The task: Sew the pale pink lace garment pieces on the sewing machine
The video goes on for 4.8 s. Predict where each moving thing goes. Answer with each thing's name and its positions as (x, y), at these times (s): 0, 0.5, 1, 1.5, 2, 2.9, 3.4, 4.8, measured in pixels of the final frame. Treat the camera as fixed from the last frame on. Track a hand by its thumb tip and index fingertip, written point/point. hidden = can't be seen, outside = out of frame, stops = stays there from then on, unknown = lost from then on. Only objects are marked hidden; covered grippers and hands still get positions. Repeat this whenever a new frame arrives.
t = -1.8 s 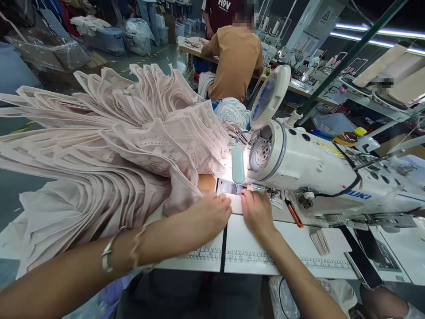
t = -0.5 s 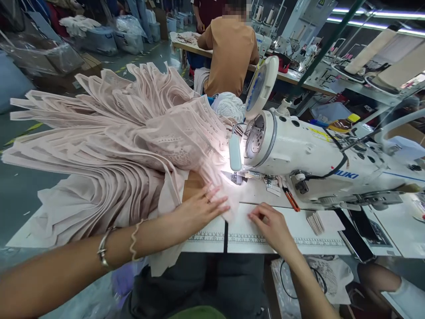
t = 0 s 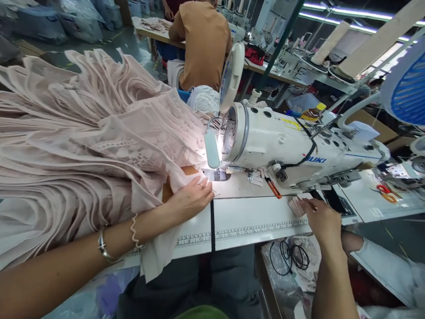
pale pink lace garment piece: (169, 164) (180, 170) (179, 169) (178, 170) (177, 169) (178, 166) (178, 164) (175, 167)
small pink fastener tab: (299, 206) (231, 196) (223, 186) (223, 184) (220, 182) (223, 180) (222, 179) (219, 180)
left hand: (206, 192)/(208, 193) (218, 199)/(224, 192) (210, 190)/(213, 187) (212, 197)/(222, 189) (211, 191)/(214, 194) (216, 190)/(223, 186) (216, 187)/(221, 183) (208, 182)/(210, 186)
right hand: (304, 199)/(303, 203) (235, 191)/(234, 197) (225, 183)/(227, 187) (226, 181)/(225, 185) (224, 187)/(218, 185) (238, 186)/(220, 177) (234, 184)/(219, 177) (233, 184)/(219, 182)

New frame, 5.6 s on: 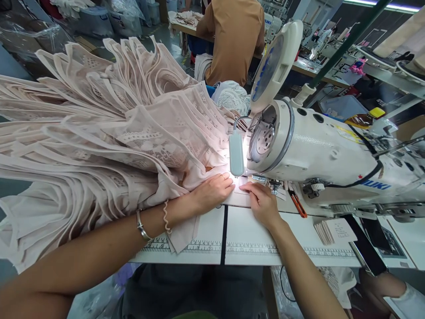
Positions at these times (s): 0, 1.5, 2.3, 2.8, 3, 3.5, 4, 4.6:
pale pink lace garment piece: (193, 164) (192, 162) (192, 160) (187, 154) (185, 151) (192, 148) stops
left hand: (230, 187)/(228, 191) (220, 188)/(229, 193) (230, 191)/(228, 187) (229, 182)/(227, 183) (226, 180)/(224, 185) (228, 175)/(229, 178) stops

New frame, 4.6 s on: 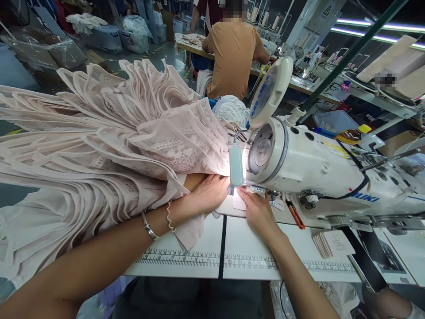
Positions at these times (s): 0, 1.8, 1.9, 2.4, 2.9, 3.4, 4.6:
stack of pale pink lace garment pieces: (86, 188) (114, 196) (125, 200) (179, 190) (197, 193) (166, 206) (151, 191)
pale pink lace garment piece: (193, 155) (168, 157) (168, 157) hidden hidden hidden hidden
pale pink lace garment piece: hidden hidden hidden hidden hidden (212, 225) (203, 194)
right hand: (251, 203)/(237, 190) (159, 210)/(167, 186) (135, 219)/(155, 187) (167, 201)/(170, 193) (191, 207)/(194, 195) (217, 231)/(229, 236) (344, 236)/(339, 235)

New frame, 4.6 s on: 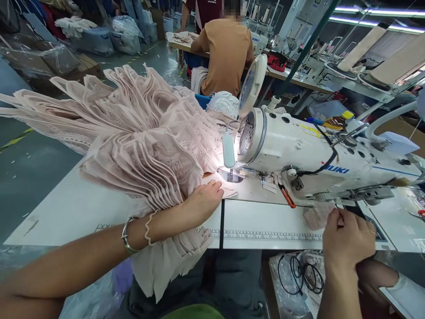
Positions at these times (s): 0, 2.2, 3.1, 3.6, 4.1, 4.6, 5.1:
small pink fastener tab: (334, 207) (239, 175) (239, 175) (238, 178) (236, 182) (235, 184) (232, 184)
left hand: (213, 196)/(215, 200) (214, 199)/(225, 190) (222, 196)/(226, 191) (217, 188)/(223, 189) (220, 186)/(232, 182) (223, 197)/(232, 190) (223, 192)/(227, 195)
right hand: (326, 208)/(324, 209) (241, 180)/(236, 175) (245, 179)/(237, 176) unknown

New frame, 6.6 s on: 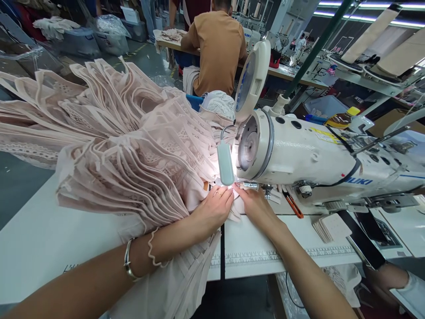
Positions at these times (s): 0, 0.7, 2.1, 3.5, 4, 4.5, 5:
pale pink lace garment piece: (198, 189) (199, 177) (198, 180) (200, 178) (199, 173) (201, 166) (201, 163)
left hand: (224, 201)/(232, 196) (219, 191)/(219, 197) (222, 199)/(222, 203) (220, 196)/(218, 203) (210, 192)/(216, 200) (211, 183)/(221, 183) (209, 185)/(218, 187)
right hand: (244, 195)/(231, 190) (247, 199)/(232, 195) (244, 202)/(231, 205) (244, 200)/(228, 189) (246, 198)/(232, 186) (247, 197)/(234, 192) (249, 200)/(232, 188)

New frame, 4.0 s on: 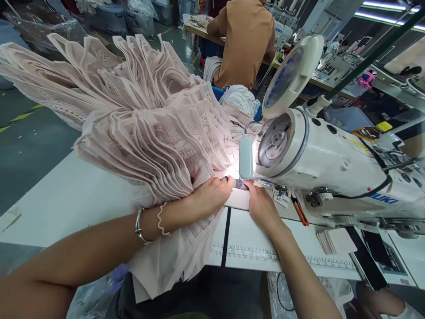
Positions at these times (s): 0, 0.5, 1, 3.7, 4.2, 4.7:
pale pink lace garment piece: (212, 164) (214, 157) (215, 155) hidden hidden hidden
pale pink lace garment piece: hidden hidden hidden (220, 176) (214, 193) (214, 181)
left hand: (220, 184)/(224, 193) (222, 176)/(231, 177) (219, 178)/(227, 181) (211, 192)/(236, 196) (230, 215)/(244, 212) (229, 204)/(239, 196)
right hand: (254, 196)/(242, 182) (254, 195)/(243, 189) (256, 198)/(241, 184) (338, 240)/(334, 241) (264, 210)/(261, 212) (258, 200)/(254, 199)

